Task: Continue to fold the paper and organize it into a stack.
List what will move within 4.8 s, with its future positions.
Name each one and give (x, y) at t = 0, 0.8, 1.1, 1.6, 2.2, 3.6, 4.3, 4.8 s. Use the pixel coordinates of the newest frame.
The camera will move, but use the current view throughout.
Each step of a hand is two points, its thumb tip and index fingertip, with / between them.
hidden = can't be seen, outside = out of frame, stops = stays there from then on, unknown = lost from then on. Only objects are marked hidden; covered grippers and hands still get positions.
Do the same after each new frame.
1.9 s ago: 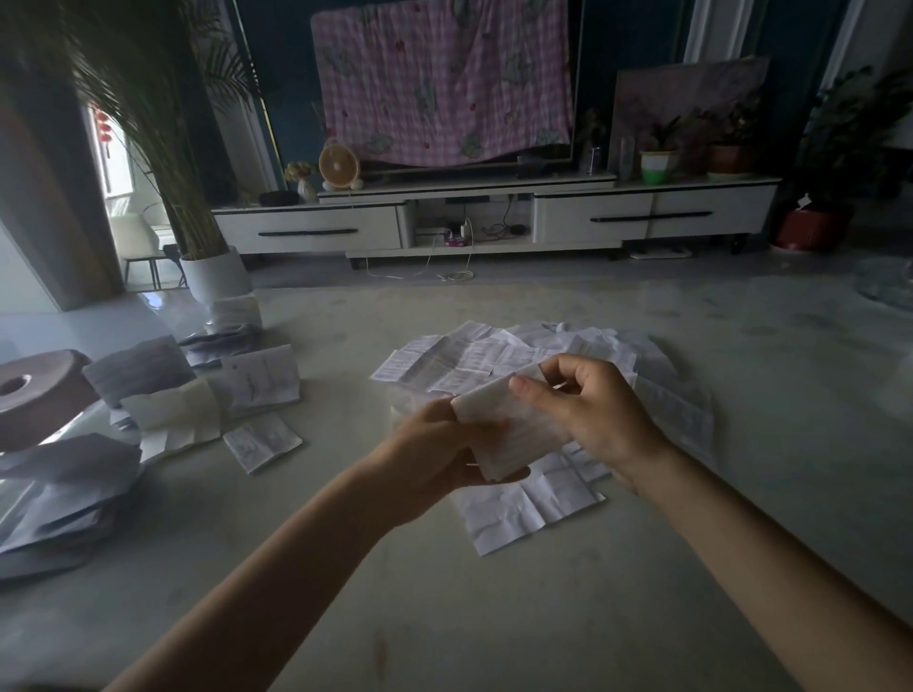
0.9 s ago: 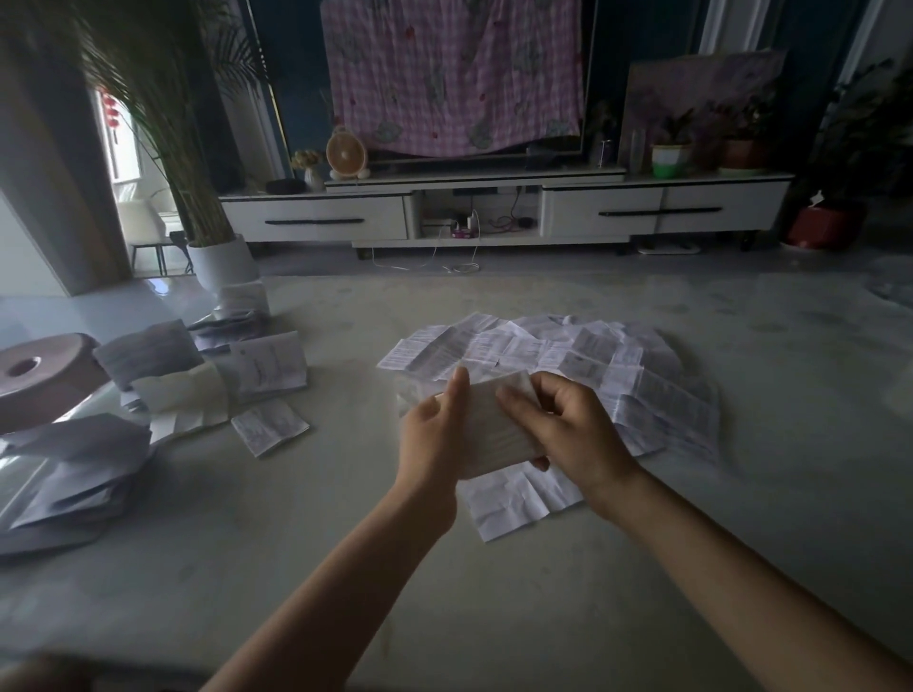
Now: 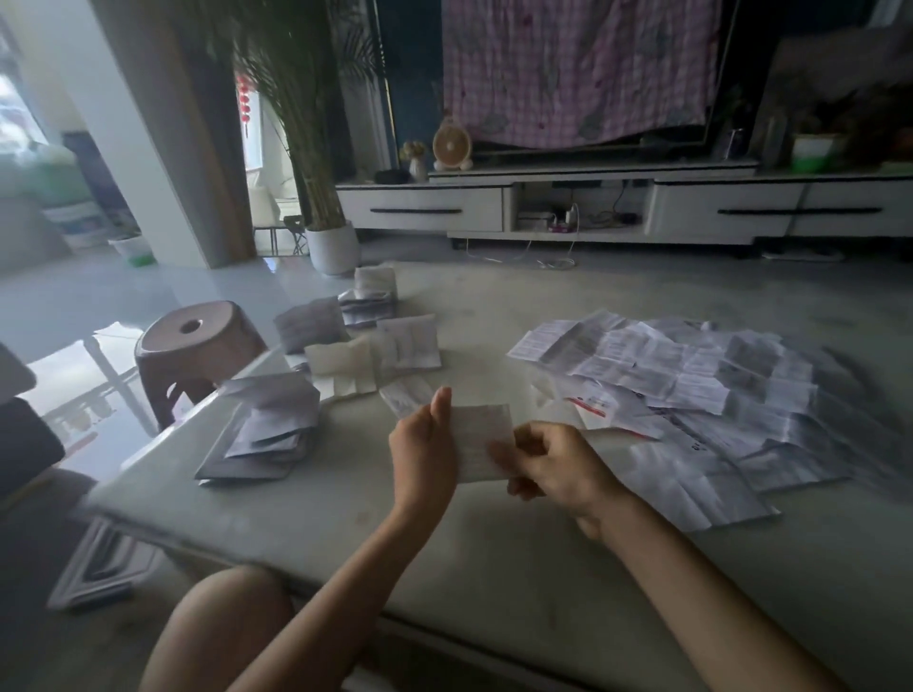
folded white paper leaflet: (478, 442) (384, 391) (396, 399) stops
long printed paper leaflet: (663, 365) (663, 365) (663, 365) (587, 290) (620, 210) (675, 352) (643, 378) (648, 428)
left hand: (443, 387)/(457, 435) (432, 399)/(416, 356) (508, 381)/(503, 342) (559, 365)/(524, 320) (735, 216)/(581, 183) (635, 257)/(655, 271) (596, 366)/(618, 358) (593, 309)/(637, 346)
right hand: (484, 443)/(492, 452) (474, 363)/(476, 359) (511, 378)/(520, 370) (555, 229)/(556, 213) (762, 2)/(699, 22) (742, 318)/(721, 310) (704, 385)/(681, 366) (668, 396)/(662, 392)

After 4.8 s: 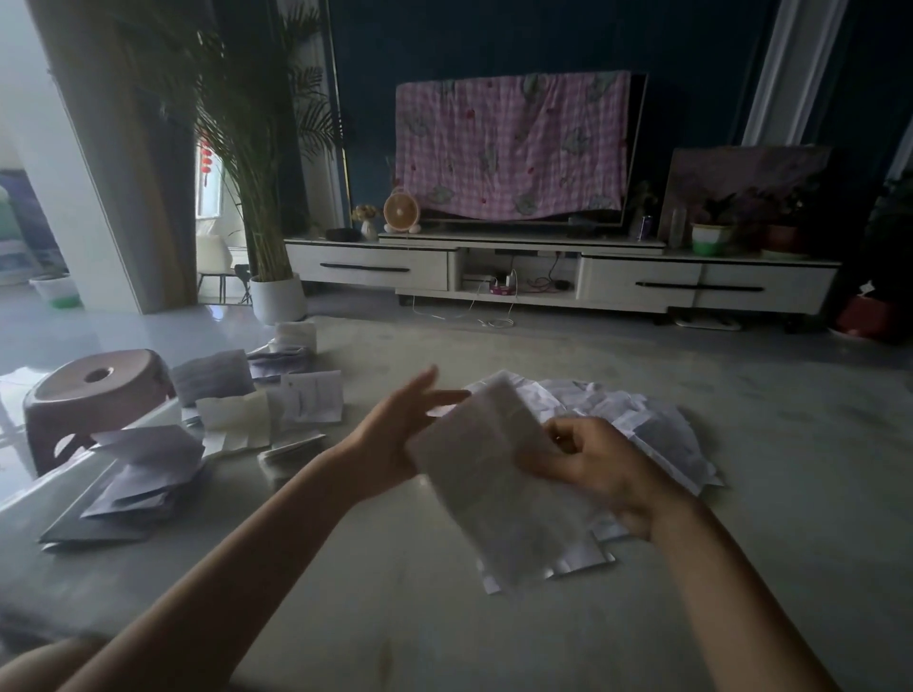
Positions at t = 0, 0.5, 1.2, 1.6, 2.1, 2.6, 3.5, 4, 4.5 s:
long printed paper leaflet: (502, 482) (499, 438) (451, 481) (358, 470) (297, 443) (285, 451) (301, 449) stops
white leaflet with bold heading and blank back: hidden hidden (474, 435) (474, 435) (474, 435) (474, 435) (474, 435) (497, 442) (481, 407)
left hand: (450, 372)/(488, 407) (456, 440)/(481, 425) (437, 477)/(438, 456) (347, 471)/(328, 445) (283, 464)/(310, 460) (287, 475)/(304, 461) (378, 497)/(390, 485) (416, 487)/(424, 478) (430, 412)/(416, 412)
right hand: (509, 453)/(511, 448) (528, 452)/(507, 433) (458, 480)/(474, 458) (401, 469)/(406, 446) (327, 439)/(335, 424) (291, 460)/(306, 431) (439, 506)/(457, 467) (449, 498)/(458, 464) (521, 408)/(525, 372)

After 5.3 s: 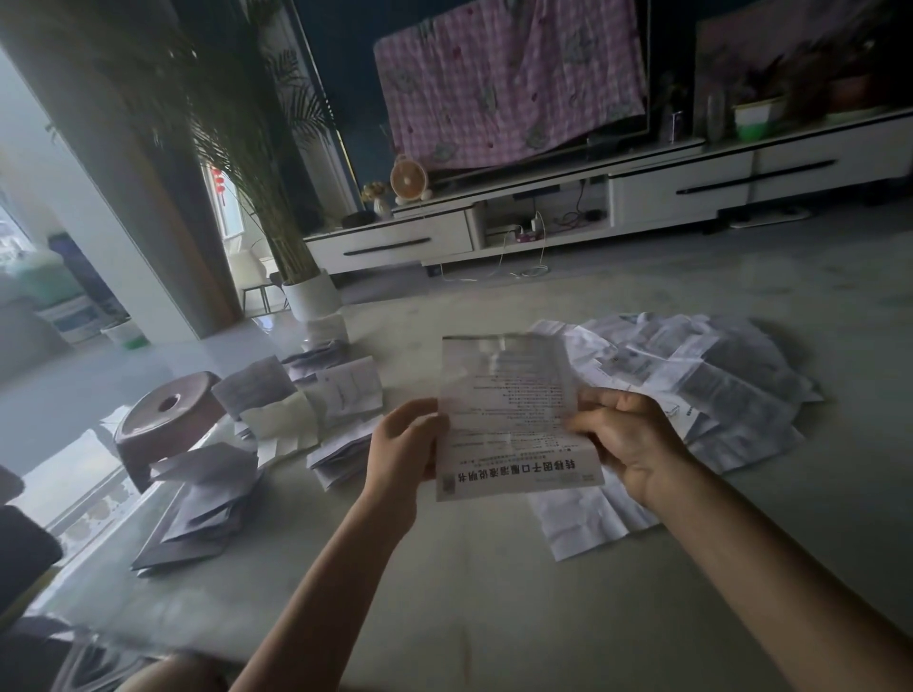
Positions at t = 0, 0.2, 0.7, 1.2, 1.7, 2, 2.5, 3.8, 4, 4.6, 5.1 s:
white leaflet with bold heading and blank back: (514, 417) (511, 422) (519, 505) (496, 500) (505, 443) (493, 469) (464, 477) (330, 431) (332, 437) (349, 436) (349, 436)
left hand: (447, 421)/(460, 407) (444, 427)/(459, 412) (454, 403)/(488, 401) (460, 414)/(451, 438) (477, 449)/(475, 444) (437, 451)/(454, 444) (430, 458)/(437, 459) (343, 454)/(331, 417) (339, 451)/(336, 423) (356, 458)/(357, 428) (570, 425)/(568, 390)
right hand: (557, 425)/(547, 400) (562, 425)/(546, 412) (506, 463)/(510, 455) (515, 454)/(523, 468) (523, 414)/(525, 424) (545, 444)/(526, 453) (493, 467)/(483, 455) (338, 456)/(360, 418) (351, 461)/(361, 423) (530, 443)/(521, 408) (628, 419)/(630, 382)

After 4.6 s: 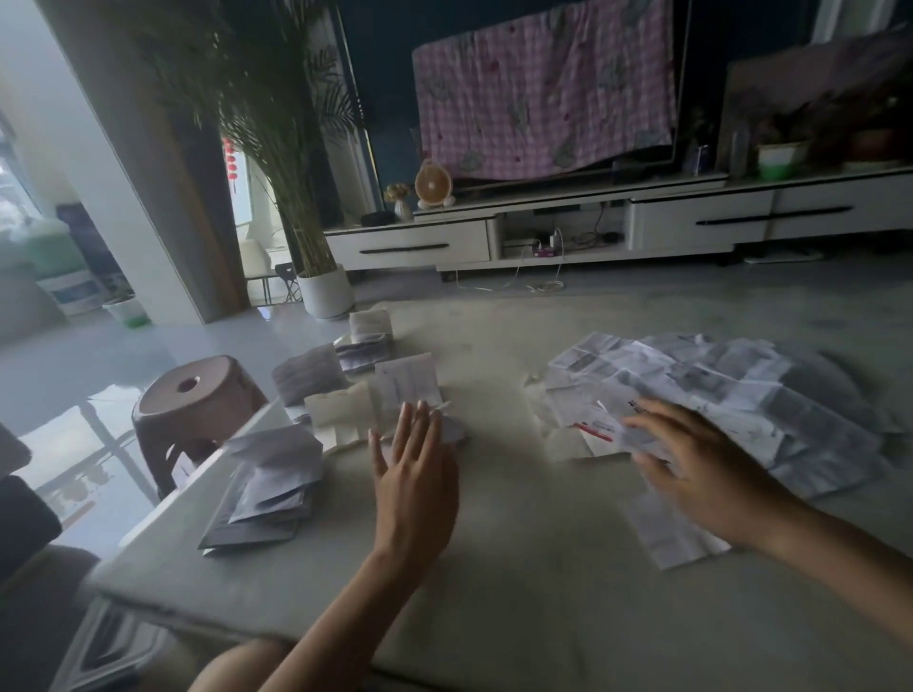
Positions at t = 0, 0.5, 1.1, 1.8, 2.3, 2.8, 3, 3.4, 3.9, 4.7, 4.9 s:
thin leaflet with small print: (799, 414) (799, 414) (712, 304) (690, 418) (698, 452) (707, 457) (703, 500) (644, 468) (700, 441) (627, 480) (560, 487)
left hand: (447, 452)/(439, 423) (682, 437)/(665, 402) (683, 370)/(641, 328) (650, 376)/(660, 318) (707, 384)/(717, 372) (680, 444)/(670, 414) (702, 410)/(676, 430) (622, 377)/(641, 389) (675, 397)/(642, 388) (591, 468)/(599, 455) (526, 484)/(533, 465)
right hand: (632, 451)/(617, 416) (727, 436)/(721, 400) (763, 345)/(758, 309) (758, 386)/(749, 360) (709, 417)/(707, 413) (722, 407)/(710, 415) (699, 432)/(692, 441) (727, 459)/(730, 474) (710, 426)/(689, 418) (655, 452)/(639, 449) (587, 484)/(597, 474)

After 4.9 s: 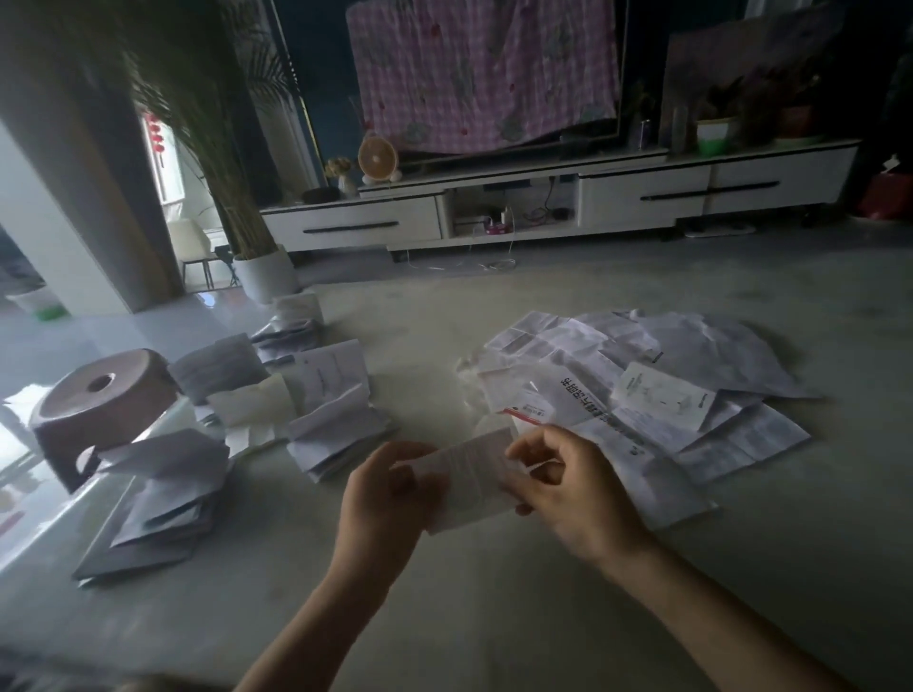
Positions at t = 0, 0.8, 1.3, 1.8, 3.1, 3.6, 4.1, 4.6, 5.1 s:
thin leaflet with small print: (468, 481) (381, 494) (361, 485) (361, 485) (361, 485) (387, 495) (384, 524) hidden hidden
small white card with diagram: (663, 397) (663, 397) (663, 397) (648, 404) (632, 427) (419, 410) (361, 494) (370, 492) (355, 496)
left hand: (434, 480)/(437, 460) (355, 517)/(363, 513) (457, 465)/(463, 437) (602, 459)/(617, 450) (375, 473)/(364, 425) (346, 501)/(361, 493) (353, 512)/(361, 499) (359, 495)/(365, 466) (330, 499)/(344, 469)
right hand: (496, 475)/(504, 464) (420, 516)/(422, 516) (633, 465)/(620, 457) (639, 440)/(632, 405) (633, 434)/(651, 401) (463, 401)/(454, 404) (386, 496)/(385, 517) (374, 465)/(381, 446) (366, 460)/(374, 459)

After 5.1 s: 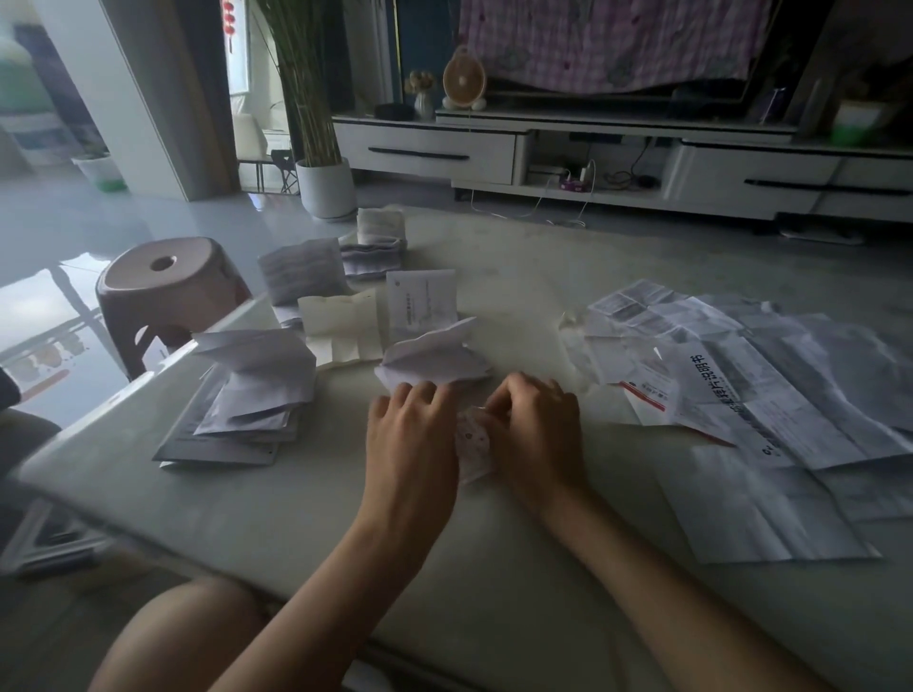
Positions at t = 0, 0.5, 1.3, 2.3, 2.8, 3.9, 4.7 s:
small white card with diagram: (474, 444) (503, 439) stops
large printed leaflet with black title: (756, 399) (756, 399) (904, 345) (783, 448) (763, 456) (785, 621) (711, 455)
left hand: (440, 439)/(455, 411) (487, 423)/(486, 410) (830, 394)/(750, 396) (805, 457)/(792, 435) (731, 426)/(766, 441) (636, 470)/(678, 484) (691, 452)/(724, 446)
right hand: (476, 406)/(491, 407) (628, 409)/(626, 400) outside (826, 435)/(808, 423) (823, 440)/(789, 447) (773, 470)/(790, 480) (774, 447)/(743, 444)

